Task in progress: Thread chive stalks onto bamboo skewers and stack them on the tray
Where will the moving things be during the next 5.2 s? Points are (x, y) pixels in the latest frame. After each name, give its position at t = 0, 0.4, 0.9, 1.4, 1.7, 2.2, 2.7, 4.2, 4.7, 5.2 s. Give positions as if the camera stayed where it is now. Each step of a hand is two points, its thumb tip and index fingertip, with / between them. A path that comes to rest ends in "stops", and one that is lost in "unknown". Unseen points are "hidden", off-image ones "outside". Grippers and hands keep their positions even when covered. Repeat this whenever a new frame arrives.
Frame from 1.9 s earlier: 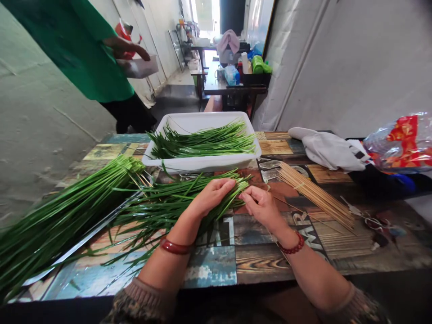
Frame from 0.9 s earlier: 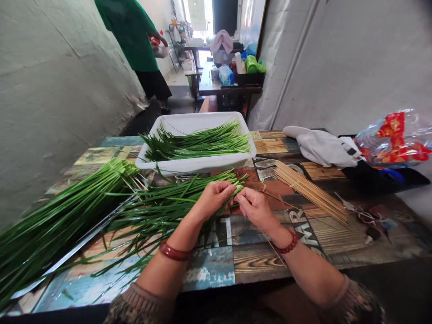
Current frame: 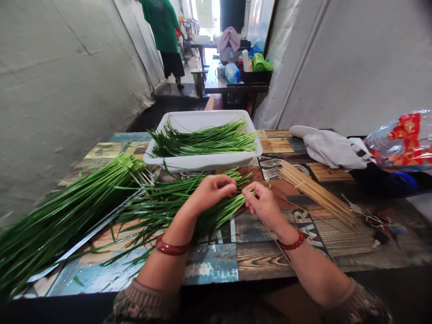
bamboo skewer: (269, 230) (267, 229) (268, 236) (270, 248) (268, 244) (264, 229) (269, 235) (269, 245) (267, 242) (265, 229)
small bunch of chive stalks: (205, 225) (204, 226) (207, 228) (212, 229) (209, 224) (207, 220) (213, 218) (211, 222) (210, 220) (210, 219)
left hand: (237, 187)/(237, 189) (227, 179)/(229, 180) (234, 196)/(239, 198) (237, 196)/(239, 198) (235, 186)/(232, 184) (232, 186)/(234, 183) (239, 188)/(239, 183) (237, 182)/(232, 191) (236, 181)/(231, 190) (238, 182)/(235, 189)
right hand: (243, 191)/(244, 195) (242, 194)/(244, 197) (243, 199)/(246, 203) (249, 207)/(251, 211) (246, 197)/(247, 203) (240, 191)/(241, 196) (244, 185)/(244, 184) (246, 189)/(247, 192) (247, 206)/(247, 204) (241, 191)/(238, 190)

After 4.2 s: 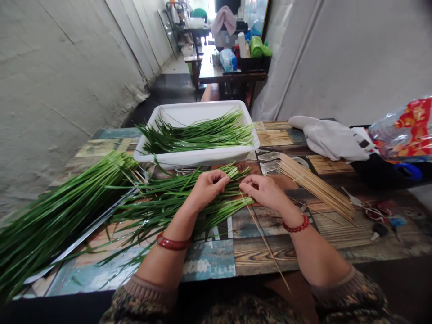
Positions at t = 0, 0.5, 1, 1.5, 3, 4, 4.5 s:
bamboo skewer: (265, 241) (263, 238) (261, 226) (261, 226) (263, 226) (267, 228) (265, 229)
right hand: (241, 185)/(243, 188) (243, 203)/(243, 200) (236, 188)/(233, 187) (238, 186)/(233, 183) (237, 186)/(234, 184) (238, 185)/(235, 186) (239, 186)/(238, 173)

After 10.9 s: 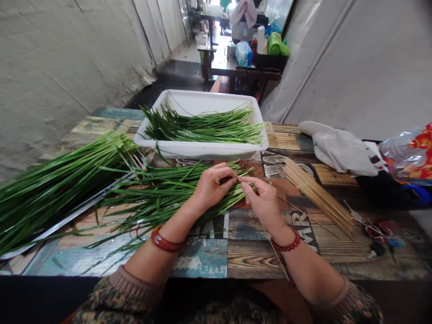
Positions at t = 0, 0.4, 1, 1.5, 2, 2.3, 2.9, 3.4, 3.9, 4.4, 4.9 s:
bamboo skewer: (265, 229) (263, 230) (264, 229) (264, 230) (265, 231) (265, 227) (260, 222) (262, 223) (264, 227) stops
small bunch of chive stalks: (206, 213) (205, 214) (205, 213) (205, 214) (205, 215) (205, 212) (196, 206) (199, 208) (201, 210) (203, 214) (204, 212)
left hand: (235, 178)/(238, 183) (236, 180)/(237, 185) (237, 179)/(239, 183) (237, 178)/(237, 183) (240, 183)/(239, 189) (242, 185)/(241, 189) (238, 179)/(233, 188) (243, 183)/(234, 194) (246, 185)/(240, 196) (245, 183)/(238, 193) (244, 191)/(239, 182)
right hand: (243, 183)/(237, 180) (242, 183)/(240, 181) (243, 185)/(243, 171) (242, 185)/(243, 173) (242, 184)/(245, 183) (250, 179)/(245, 174) (240, 187)/(240, 197) (240, 187)/(242, 198) (245, 180)/(240, 174) (242, 182)/(241, 181) (241, 181)/(241, 185)

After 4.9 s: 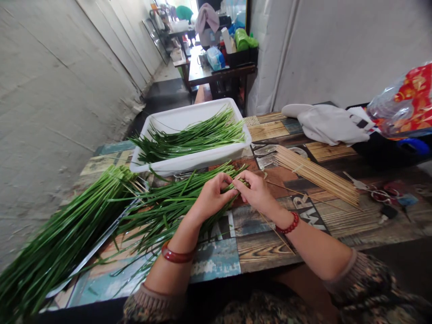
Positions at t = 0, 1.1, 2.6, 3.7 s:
bamboo skewer: (265, 220) (272, 255) (258, 224) (260, 219)
small bunch of chive stalks: (205, 219) (208, 231) (200, 223) (203, 220)
left hand: (238, 190)/(232, 182) (230, 194)/(234, 193) (219, 179)/(223, 182) (223, 179)/(226, 181)
right hand: (233, 181)/(235, 185) (246, 206)/(249, 212) (226, 184)/(224, 182) (231, 183)/(226, 180)

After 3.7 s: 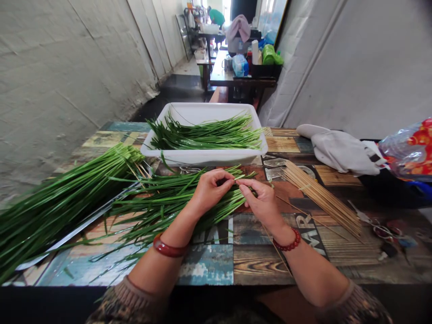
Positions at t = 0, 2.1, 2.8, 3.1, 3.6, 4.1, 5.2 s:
left hand: (234, 180)/(236, 183) (237, 185)/(240, 190) (222, 179)/(227, 180) (222, 182)/(224, 182) (224, 175)/(224, 175) (231, 178)/(233, 181) (233, 180)/(235, 183)

